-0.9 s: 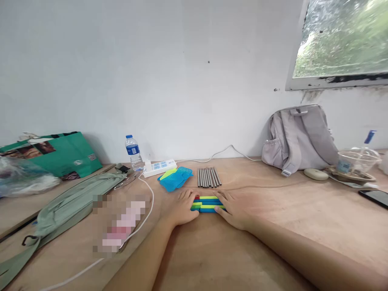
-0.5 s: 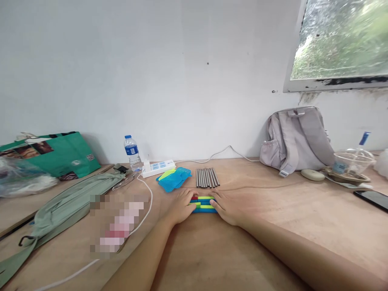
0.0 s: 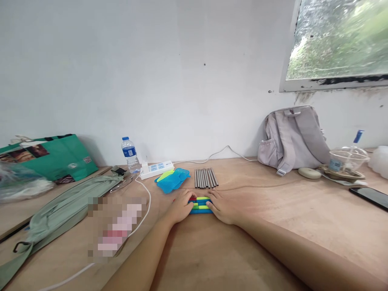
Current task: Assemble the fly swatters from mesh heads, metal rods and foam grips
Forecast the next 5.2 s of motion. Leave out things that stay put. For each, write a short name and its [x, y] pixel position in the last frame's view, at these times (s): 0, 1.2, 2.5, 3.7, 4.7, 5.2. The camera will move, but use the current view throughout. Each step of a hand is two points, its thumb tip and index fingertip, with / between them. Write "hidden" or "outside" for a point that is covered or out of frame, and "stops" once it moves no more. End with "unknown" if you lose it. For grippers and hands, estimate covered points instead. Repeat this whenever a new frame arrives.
blue mesh swatter head: [169, 183] [169, 183] [169, 183] [173, 182] [176, 182] [186, 186]
metal rod: [215, 177] [215, 177] [215, 177] [215, 177] [219, 178] [230, 181]
bunch of colored foam grips: [201, 204] [204, 196] [201, 206] stops
left hand: [190, 204]/[197, 201] [192, 206]/[197, 202] [193, 198]/[194, 197] [162, 193]/[168, 183] [167, 179]/[169, 179] [181, 181]/[179, 185]
right hand: [207, 203]/[203, 197] [211, 212]/[205, 196] [221, 189]/[218, 190] [227, 193]/[220, 188] [226, 184]/[226, 184] [246, 184]/[243, 191]

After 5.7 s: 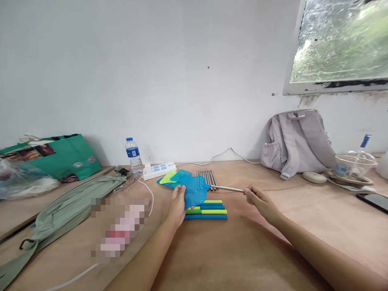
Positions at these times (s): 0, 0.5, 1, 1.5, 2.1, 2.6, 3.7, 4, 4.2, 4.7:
blue mesh swatter head: [194, 191] [195, 193] [200, 196] [206, 200] [203, 196] [209, 203] [311, 174] [286, 181] [286, 180] [287, 185]
metal rod: [229, 189] [232, 192] [236, 195] [238, 197] [233, 199] [235, 208] [261, 194] [257, 199] [257, 199] [251, 194]
blue foam grip: [214, 217] [214, 217] [214, 217] [214, 217] [214, 217] [214, 217] [214, 217] [217, 218] [220, 217] [217, 204]
left hand: [187, 185]/[185, 188] [197, 191]/[191, 184] [203, 197]/[193, 186] [207, 206]/[203, 205] [207, 196]/[204, 191] [216, 206]/[210, 199] [212, 221]/[214, 216] [215, 221]/[215, 217] [216, 219]/[215, 217] [212, 207]/[214, 206]
right hand: [246, 189]/[247, 198] [247, 191]/[252, 196] [249, 193]/[255, 201] [249, 192]/[261, 201] [236, 202]/[236, 201] [235, 210]/[232, 212] [266, 178]/[267, 190] [258, 183]/[259, 193] [259, 183]/[259, 193] [256, 181]/[253, 192]

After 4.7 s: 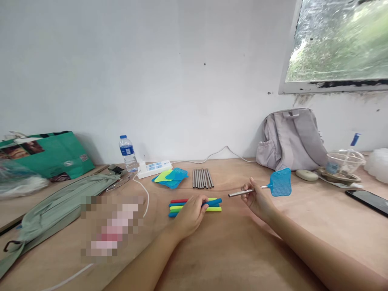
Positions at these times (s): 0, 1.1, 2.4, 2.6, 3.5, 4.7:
blue mesh swatter head: [281, 183] [284, 195] [271, 203] [271, 207] [269, 206] [261, 171]
metal rod: [245, 192] [241, 204] [234, 210] [235, 212] [232, 211] [274, 183]
blue foam grip: [212, 202] [215, 210] [212, 217] [213, 219] [212, 215] hidden
left hand: [207, 205]/[209, 204] [217, 214]/[214, 214] [219, 220]/[209, 220] [220, 222]/[211, 223] [219, 218]/[211, 219] [192, 194]/[192, 194]
right hand: [251, 179]/[247, 190] [231, 201]/[236, 215] [234, 203]/[241, 218] [232, 206]/[240, 222] [229, 203]/[233, 219] [278, 189]/[275, 185]

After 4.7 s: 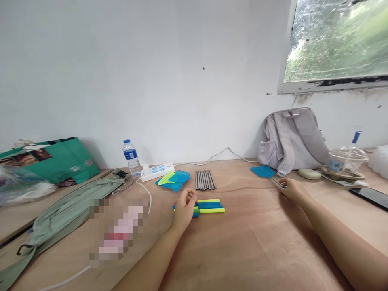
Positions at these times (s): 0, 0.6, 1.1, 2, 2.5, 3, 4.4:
metal rod: [213, 179] [213, 179] [213, 179] [236, 192] [238, 209] [226, 214] [234, 210]
blue foam grip: [194, 215] [194, 215] [194, 215] [194, 215] [195, 216] [193, 219] [210, 214]
left hand: [195, 196]/[196, 196] [189, 194]/[190, 193] [179, 191]/[181, 191] [191, 212]/[194, 215] [196, 217]/[194, 220] [194, 224]/[196, 221] [214, 218]/[214, 213]
right hand: [281, 189]/[278, 184] [253, 190]/[244, 188] [220, 187]/[215, 185] [240, 203]/[234, 205] [242, 209]/[238, 210] [230, 217]/[221, 215] [228, 214]/[219, 210]

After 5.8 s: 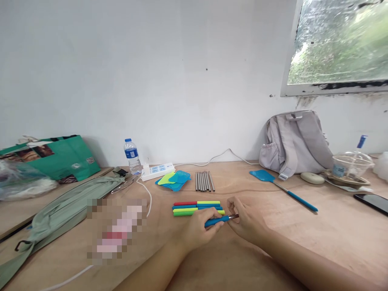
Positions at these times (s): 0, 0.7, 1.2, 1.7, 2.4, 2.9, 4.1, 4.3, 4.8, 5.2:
metal rod: [234, 217] [234, 223] [234, 217] [234, 212] [236, 211] [237, 211] [247, 196] [243, 201] [240, 205] [240, 206]
blue foam grip: [216, 221] [217, 225] [216, 220] [218, 214] [217, 221] [220, 221] [281, 196] [277, 202] stops
blue mesh swatter head: [181, 177] [181, 177] [181, 177] [181, 177] [180, 182] [179, 184] [202, 208] [205, 212] [205, 214] [205, 216]
left hand: [221, 223]/[220, 223] [223, 228]/[220, 228] [216, 229]/[217, 222] [164, 188]/[170, 182] [169, 192]/[179, 181] [170, 192]/[178, 188] [197, 190]/[194, 186] [200, 193]/[196, 191] [203, 195]/[196, 194] [204, 196]/[197, 196]
right hand: [233, 217]/[230, 210] [230, 228]/[226, 216] [224, 223]/[224, 220] [230, 214]/[232, 215] [228, 222]/[224, 216] [233, 218]/[231, 214] [249, 184]/[253, 194] [241, 193]/[248, 201] [237, 198]/[247, 205] [237, 200]/[246, 205]

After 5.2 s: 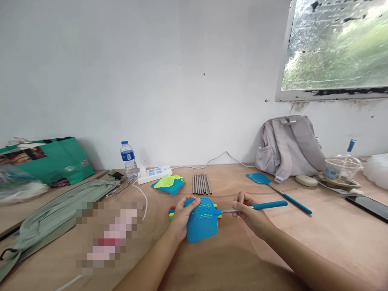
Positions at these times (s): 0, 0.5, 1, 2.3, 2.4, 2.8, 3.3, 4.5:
metal rod: [237, 209] [241, 207] [239, 208] [231, 204] [233, 204] [232, 204] [231, 205] [239, 176]
blue foam grip: [270, 205] [270, 200] [265, 200] [249, 198] [250, 198] [248, 199] [245, 200] [258, 181]
blue mesh swatter head: [202, 220] [206, 219] [207, 219] [201, 215] [203, 215] [205, 216] [203, 217] [213, 170]
left hand: [201, 200]/[194, 199] [205, 210]/[198, 198] [210, 209]/[211, 204] [206, 208]/[205, 204] [209, 210]/[209, 207] [211, 209]/[212, 200] [210, 209]/[212, 202] [163, 188]/[169, 185]
right hand: [234, 204]/[243, 209] [236, 200]/[246, 205] [236, 203]/[241, 213] [246, 191]/[254, 199] [246, 191]/[256, 203] [245, 193]/[257, 201] [245, 194]/[255, 202] [257, 184]/[255, 181]

